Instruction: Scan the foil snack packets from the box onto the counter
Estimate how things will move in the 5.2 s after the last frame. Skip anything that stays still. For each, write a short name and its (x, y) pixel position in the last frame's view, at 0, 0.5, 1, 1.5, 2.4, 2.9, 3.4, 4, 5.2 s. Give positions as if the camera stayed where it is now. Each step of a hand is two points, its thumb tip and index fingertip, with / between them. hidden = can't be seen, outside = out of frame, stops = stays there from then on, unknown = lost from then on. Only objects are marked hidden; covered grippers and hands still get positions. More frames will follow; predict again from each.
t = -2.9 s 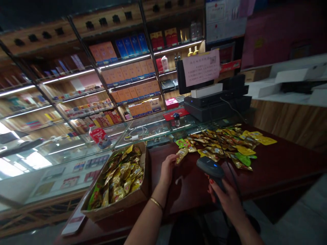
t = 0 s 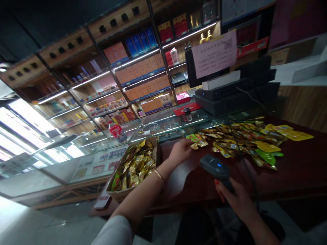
gray handheld barcode scanner: (217, 170) (210, 171) (213, 172) (216, 171) (209, 176) (208, 177) (208, 178) (219, 201) hidden
green foil snack packet: hidden hidden hidden (178, 160) (180, 166) (176, 168) (168, 164) (185, 171) (161, 183)
right hand: (215, 181)/(218, 188) (210, 180)/(211, 186) (211, 183)/(214, 191) (216, 184)/(217, 188) (207, 187)/(210, 188) (206, 189)/(212, 193) (207, 192)/(213, 199) (217, 215)/(225, 230) unknown

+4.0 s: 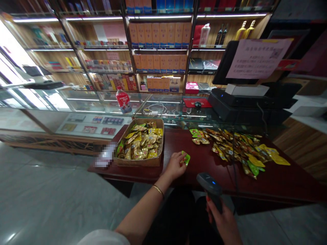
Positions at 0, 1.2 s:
green foil snack packet: (185, 159) (168, 164)
left hand: (184, 165)/(187, 154) (168, 163)/(166, 162)

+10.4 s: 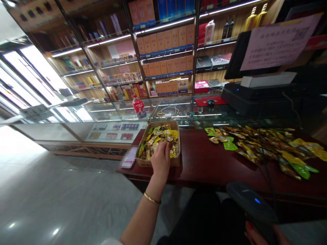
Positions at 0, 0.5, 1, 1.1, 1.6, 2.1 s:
gray handheld barcode scanner: hidden hidden hidden (242, 199) (240, 196) (231, 186)
left hand: (168, 145)/(169, 144) (203, 172)/(203, 163) (202, 174)/(201, 157) (202, 174)/(201, 156) (201, 174)/(201, 157) (202, 174)/(205, 158)

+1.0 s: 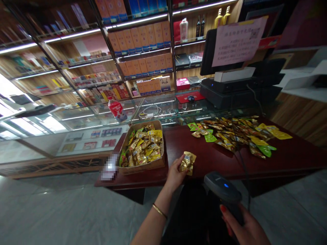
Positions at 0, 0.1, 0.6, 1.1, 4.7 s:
gray handheld barcode scanner: hidden (222, 190) (220, 187) (212, 179) hidden
left hand: (187, 171)/(185, 154) (186, 172)/(184, 154) (186, 172)/(185, 154) (186, 172)/(188, 155) (142, 159)/(144, 153)

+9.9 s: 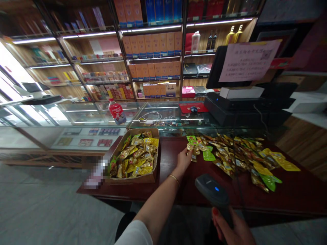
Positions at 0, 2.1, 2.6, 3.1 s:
gray handheld barcode scanner: (214, 193) (193, 207) (187, 200) (191, 199)
left hand: (193, 151)/(193, 149) (189, 187)/(188, 186) unknown
right hand: (214, 206)/(215, 219) (187, 229)/(190, 240) (183, 221)/(187, 228) (183, 221)/(186, 215)

